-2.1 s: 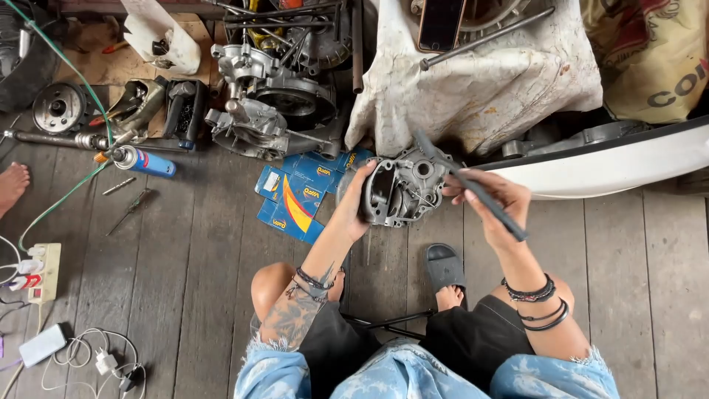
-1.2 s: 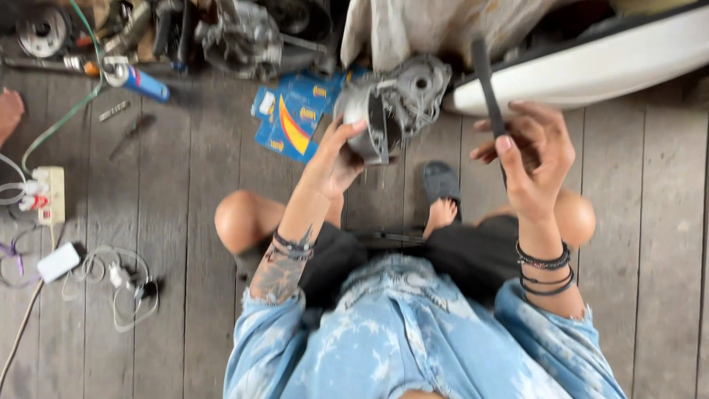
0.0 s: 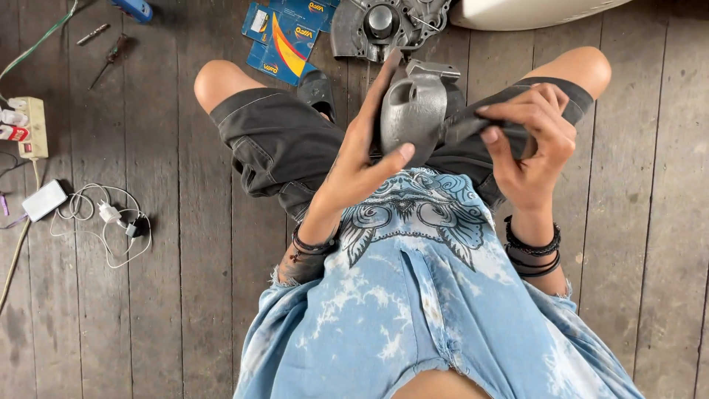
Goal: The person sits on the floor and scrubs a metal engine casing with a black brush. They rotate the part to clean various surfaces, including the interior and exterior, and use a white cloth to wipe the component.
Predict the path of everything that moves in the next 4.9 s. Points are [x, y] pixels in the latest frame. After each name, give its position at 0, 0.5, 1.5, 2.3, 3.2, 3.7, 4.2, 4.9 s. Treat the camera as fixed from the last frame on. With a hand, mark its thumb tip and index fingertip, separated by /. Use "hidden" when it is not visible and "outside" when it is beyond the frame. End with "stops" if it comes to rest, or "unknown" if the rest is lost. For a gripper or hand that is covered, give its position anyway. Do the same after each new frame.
small rounded metal engine casing: [415, 113] [404, 117] [381, 113] [366, 103] [368, 102] [372, 95] [366, 101] [394, 127]
black long-handled brush: [487, 116] [476, 134] [450, 140] [434, 133] [438, 138] [449, 130] [454, 129] [469, 123]
left hand: [412, 144]/[391, 60] [421, 165]/[393, 77] [342, 93]/[378, 64] [330, 107]/[329, 66] [331, 111]/[338, 54] [363, 118]/[337, 56] [372, 139]/[332, 49] [416, 168]/[368, 73]
right hand: [485, 123]/[484, 116] [462, 146]/[475, 131] [427, 147]/[444, 138] [418, 138]/[440, 137] [418, 146]/[435, 137] [433, 137]/[448, 127] [440, 134]/[446, 127] [462, 127]/[471, 118]

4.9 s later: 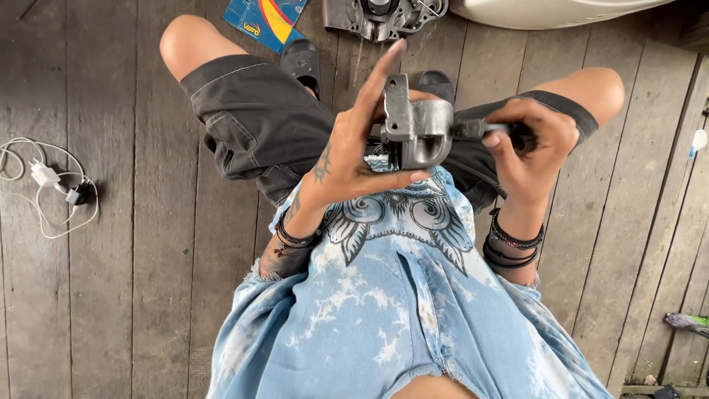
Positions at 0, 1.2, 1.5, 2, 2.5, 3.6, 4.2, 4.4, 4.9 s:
small rounded metal engine casing: [417, 127] [426, 109] [419, 111] [433, 121] [437, 124] [436, 124] [431, 120] [431, 120] [433, 131]
black long-handled brush: [490, 131] [481, 125] [475, 144] [486, 133] [491, 129] [489, 134] [486, 137] [484, 140] [494, 130]
left hand: [432, 175]/[398, 63] [433, 112]/[433, 66] [425, 123]/[418, 63] [429, 117]/[444, 78] [426, 125]/[445, 87] [423, 120]/[443, 89] [433, 123]/[437, 78] [425, 118]/[439, 83] [417, 134]/[449, 93]
right hand: [486, 135]/[488, 124] [463, 120]/[479, 141] [461, 138]/[476, 152] [470, 126]/[487, 134] [474, 124]/[490, 132] [479, 132]/[496, 136] [475, 131]/[490, 140] [476, 137]/[491, 143] [480, 124]/[496, 135]

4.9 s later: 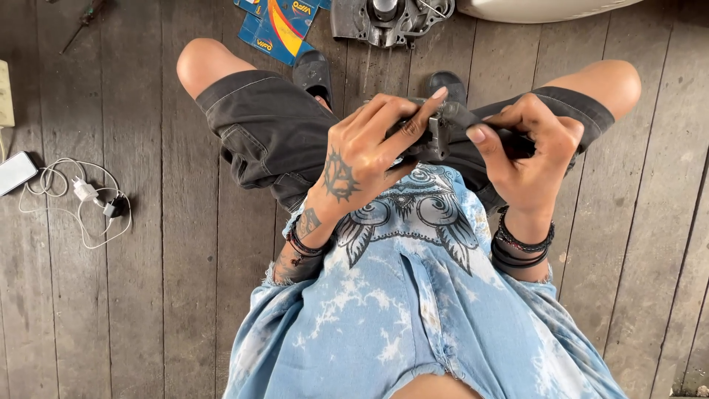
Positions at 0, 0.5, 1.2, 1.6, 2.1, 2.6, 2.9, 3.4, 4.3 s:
small rounded metal engine casing: [429, 133] [409, 93] [445, 85] [467, 66] [429, 87] [427, 91] [418, 89] [414, 85] [426, 107]
black long-handled brush: [490, 129] [475, 97] [518, 110] [546, 87] [488, 79] [479, 94] [465, 100] [459, 104] [546, 107]
left hand: [416, 137]/[438, 95] [414, 107]/[398, 59] [428, 99]/[406, 35] [431, 110]/[419, 43] [451, 112]/[419, 44] [455, 115]/[417, 47] [449, 112]/[409, 45] [440, 111]/[405, 43] [434, 154]/[422, 61]
right hand: [474, 123]/[493, 133] [438, 157]/[454, 98] [464, 102]/[482, 75] [507, 79]/[526, 81] [477, 103]/[472, 59] [489, 108]/[496, 108] [471, 113]/[481, 119] [466, 116]/[474, 124] [493, 121]/[519, 104]

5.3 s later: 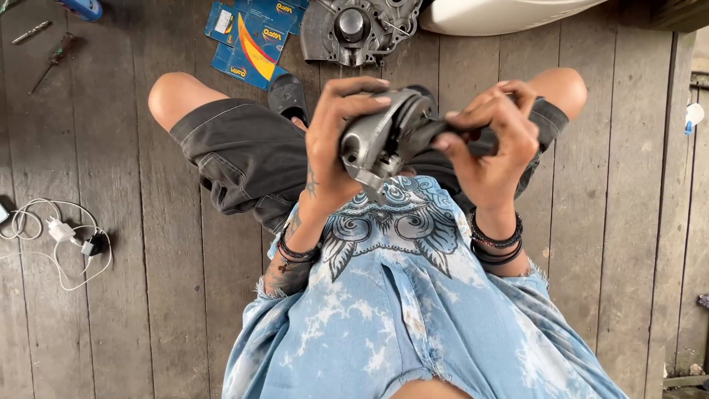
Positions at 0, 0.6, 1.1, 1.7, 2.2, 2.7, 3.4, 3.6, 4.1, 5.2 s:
small rounded metal engine casing: [382, 139] [377, 140] [382, 141] [382, 150] [366, 134] [364, 136] [362, 144] [362, 145] [372, 145] [383, 149]
black long-handled brush: [460, 125] [457, 128] [456, 127] [481, 111] [458, 118] [450, 142] [465, 123] [458, 128] stops
left hand: [412, 175]/[383, 101] [410, 178]/[373, 106] [411, 152]/[381, 105] [410, 186]/[377, 119] [396, 173]/[349, 104] [398, 173]/[348, 107] [405, 176]/[343, 117] [405, 177]/[343, 118] [398, 164]/[359, 119] [416, 166]/[385, 121]
right hand: [436, 140]/[457, 128] [435, 143]/[457, 130] [431, 148]/[451, 128] [454, 122]/[475, 114] [439, 128]/[463, 124] [428, 160]/[450, 146] [440, 137]/[463, 124] [437, 146]/[454, 133] [432, 136]/[455, 121] [446, 129]/[463, 123]

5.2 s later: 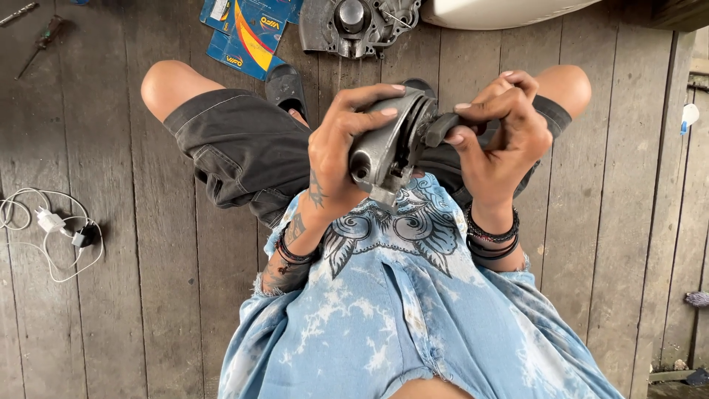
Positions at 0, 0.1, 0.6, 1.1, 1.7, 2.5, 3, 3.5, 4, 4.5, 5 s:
small rounded metal engine casing: [388, 144] [381, 136] [380, 137] [373, 134] [397, 149] [389, 147] [382, 148] [382, 150] [364, 134] [363, 135] [371, 141]
black long-handled brush: [463, 119] [455, 126] [453, 125] [446, 130] [480, 109] [473, 113] [465, 121] [456, 123] [440, 134] [462, 111] [447, 131]
left hand: [421, 163]/[391, 115] [418, 162]/[374, 108] [413, 162]/[374, 111] [394, 135]/[372, 103] [408, 158]/[415, 117] [400, 148]/[401, 118] [415, 178]/[382, 114] [414, 146]/[385, 115] [364, 122]/[354, 97] [392, 179]/[345, 97] [402, 177]/[359, 109]
right hand: [452, 125]/[468, 119] [440, 143]/[454, 129] [435, 141]/[457, 132] [428, 146]/[452, 140] [455, 121]/[476, 110] [454, 126]/[471, 113] [446, 130]/[464, 119] [431, 140]/[449, 120] [422, 154]/[444, 138] [437, 119]/[461, 119] [425, 153]/[444, 133]

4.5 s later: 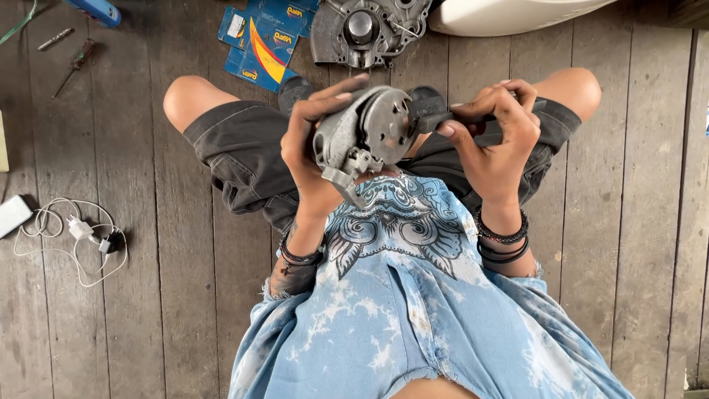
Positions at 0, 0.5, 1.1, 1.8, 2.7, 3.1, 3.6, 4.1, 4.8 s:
small rounded metal engine casing: [363, 139] [371, 144] [381, 155] [370, 148] [358, 113] [360, 113] [363, 112] [358, 113] [348, 113]
black long-handled brush: [463, 114] [447, 134] [471, 106] [476, 88] [455, 116] [491, 100] [478, 107] [489, 100] [455, 113]
left hand: [392, 180]/[346, 103] [402, 178]/[360, 114] [411, 193]/[377, 129] [392, 194]/[354, 106] [371, 137]/[348, 81] [369, 146]/[350, 74] [373, 145]/[348, 71] [363, 143]/[346, 79] [348, 145]/[331, 81]
right hand: [438, 122]/[463, 122] [425, 155]/[445, 136] [447, 119]/[469, 111] [464, 84]/[473, 86] [417, 128]/[445, 113] [428, 112]/[460, 107] [407, 131]/[437, 117] [427, 115]/[456, 107] [400, 132]/[434, 122]

